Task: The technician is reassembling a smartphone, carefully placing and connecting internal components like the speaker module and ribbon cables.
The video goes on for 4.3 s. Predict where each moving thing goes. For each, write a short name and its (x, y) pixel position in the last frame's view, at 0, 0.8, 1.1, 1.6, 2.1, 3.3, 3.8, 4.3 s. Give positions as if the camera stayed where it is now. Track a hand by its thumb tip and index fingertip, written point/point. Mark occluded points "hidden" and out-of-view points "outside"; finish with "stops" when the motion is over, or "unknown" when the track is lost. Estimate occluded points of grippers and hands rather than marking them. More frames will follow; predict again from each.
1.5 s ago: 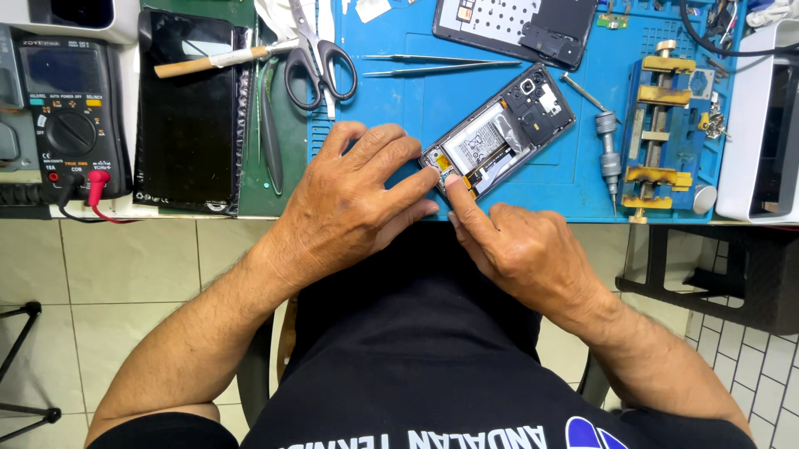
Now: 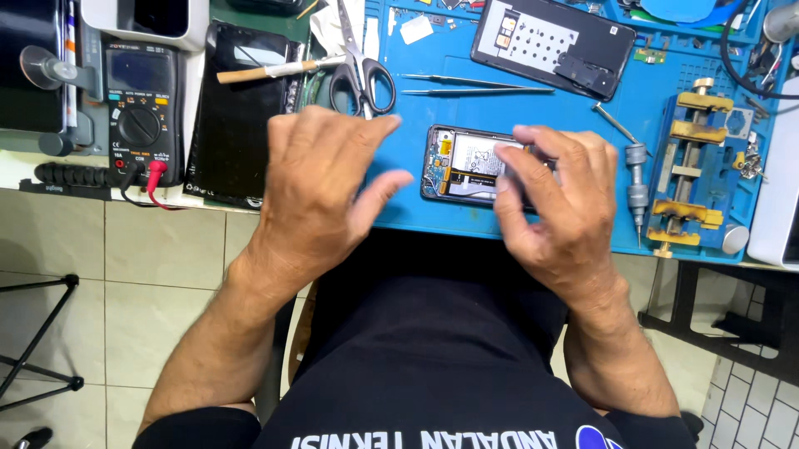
opened smartphone with exposed battery: (489, 167) (485, 168) (485, 168) (485, 168) (485, 168) (492, 173) (509, 145) (483, 180)
metal tweezers: (477, 86) (524, 63) (436, 31) (356, 150) (358, 213) (312, 211) (379, 184) (416, 194)
thin silver screwdriver: (615, 123) (615, 123) (609, 109) (529, 144) (503, 166) (494, 130) (611, 150) (585, 209)
left hand: (409, 177)/(391, 123) (444, 80)/(461, 86) (437, 82)/(435, 77) (394, 159)/(392, 146) (397, 202)/(383, 182) (358, 194)/(340, 176) (427, 184)/(413, 159) (462, 193)/(457, 177)
right hand: (505, 172)/(503, 148) (674, 122)/(675, 112) (623, 114)/(629, 111) (524, 145)/(531, 131) (494, 165)/(501, 155) (467, 159)/(482, 146) (551, 132)/(568, 118) (527, 196)/(563, 167)

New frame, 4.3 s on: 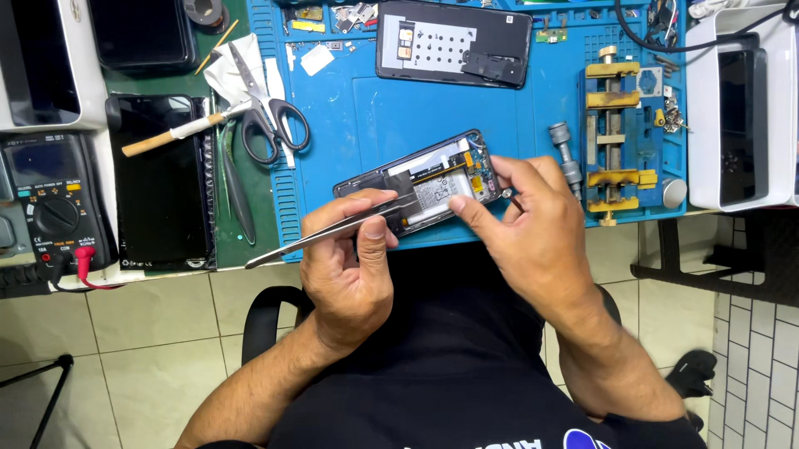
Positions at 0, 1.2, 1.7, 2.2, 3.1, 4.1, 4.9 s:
opened smartphone with exposed battery: (422, 187) (438, 198) stops
metal tweezers: (331, 231) (388, 163) (390, 166) (416, 157) (442, 149) stops
thin silver screwdriver: (513, 201) hidden hidden (540, 172) (557, 152) (551, 158) (536, 158)
left hand: (376, 220)/(367, 206) (422, 157)/(421, 140) (425, 160)/(422, 141) (453, 158)/(451, 145) (467, 154)/(471, 143) (469, 155)/(475, 148) (466, 160)/(473, 152)
right hand: (456, 201)/(485, 164) (493, 158)/(467, 144) (503, 153)/(470, 146) (514, 149)/(498, 129) (544, 151)/(543, 146) (535, 158)/(536, 152) (514, 158)/(514, 152)

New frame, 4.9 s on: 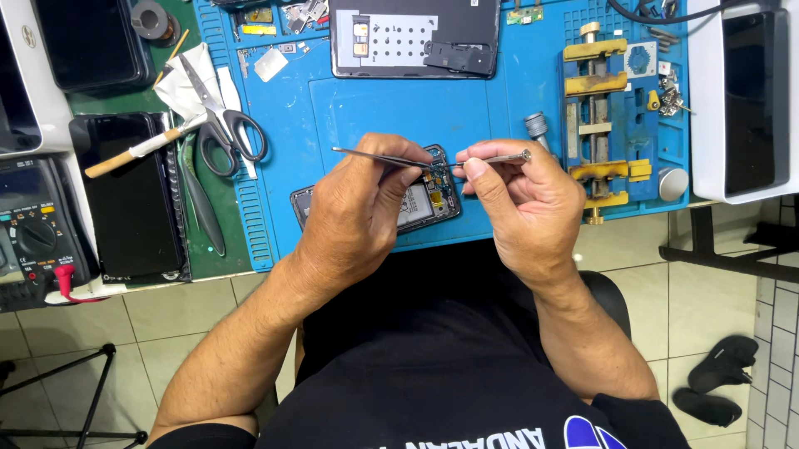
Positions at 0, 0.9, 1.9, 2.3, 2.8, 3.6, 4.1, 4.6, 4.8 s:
metal tweezers: (385, 158) (378, 158) (381, 155) (380, 155) (379, 154) (394, 194) (389, 189) (399, 189) (398, 189)
left hand: (413, 167)/(421, 158) (409, 165)/(416, 155) (409, 164)/(418, 157) (409, 164)/(418, 157) (410, 165)/(418, 157) (416, 187)/(424, 171) (415, 184)/(422, 166) (427, 183)/(431, 167) (426, 181)/(431, 165)

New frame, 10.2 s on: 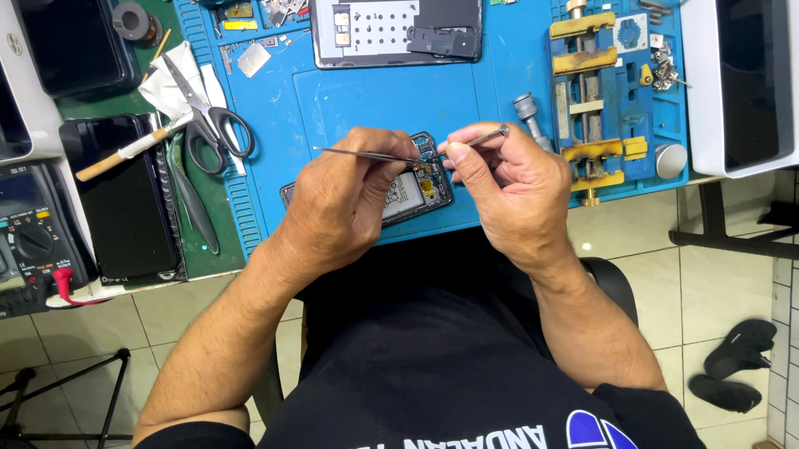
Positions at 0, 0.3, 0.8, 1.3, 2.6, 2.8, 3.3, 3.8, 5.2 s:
metal tweezers: (371, 155) (367, 163) (349, 154) (351, 157) (340, 150) (339, 148) (336, 149) (336, 148) (320, 132)
thin silver screwdriver: (473, 142) (471, 148) (477, 148) (471, 145) (466, 140) (467, 138) (465, 130) (463, 129) (464, 121)
left hand: (397, 160)/(405, 151) (396, 164)/(402, 148) (384, 155)/(388, 140) (385, 155)/(385, 141) (374, 147)/(377, 136) (372, 146)/(375, 135) (370, 147)/(376, 137) (370, 146)/(376, 136) (360, 134)/(361, 127)
right hand: (453, 145)/(454, 138) (448, 150)/(450, 143) (457, 149)/(459, 139) (450, 148)/(451, 139) (446, 141)/(445, 134) (447, 138)/(445, 135) (447, 129)/(444, 124) (442, 126)/(441, 121) (444, 120)/(442, 120)

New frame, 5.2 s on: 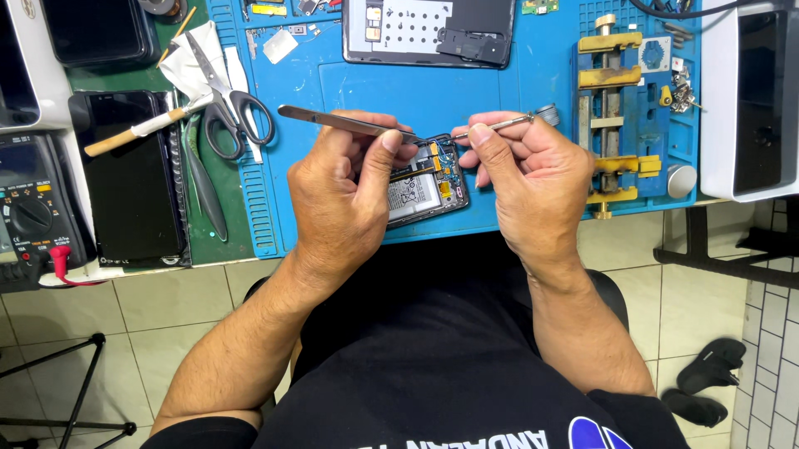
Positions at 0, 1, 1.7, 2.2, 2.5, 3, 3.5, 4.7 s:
metal tweezers: (352, 125) (351, 125) (352, 126) (328, 123) stops
thin silver screwdriver: (494, 126) (489, 122) (510, 120) (465, 110) (460, 111) (462, 110) (462, 110) (456, 115)
left hand: (393, 131)/(393, 123) (392, 131)/(393, 123) (394, 132)/(395, 124) (370, 128)/(376, 126) stops
right hand: (476, 123)/(471, 123) (474, 120)/(468, 133) (507, 111)/(498, 113) (437, 139)/(443, 138) (431, 137)/(442, 146) (439, 139)/(445, 144) stops

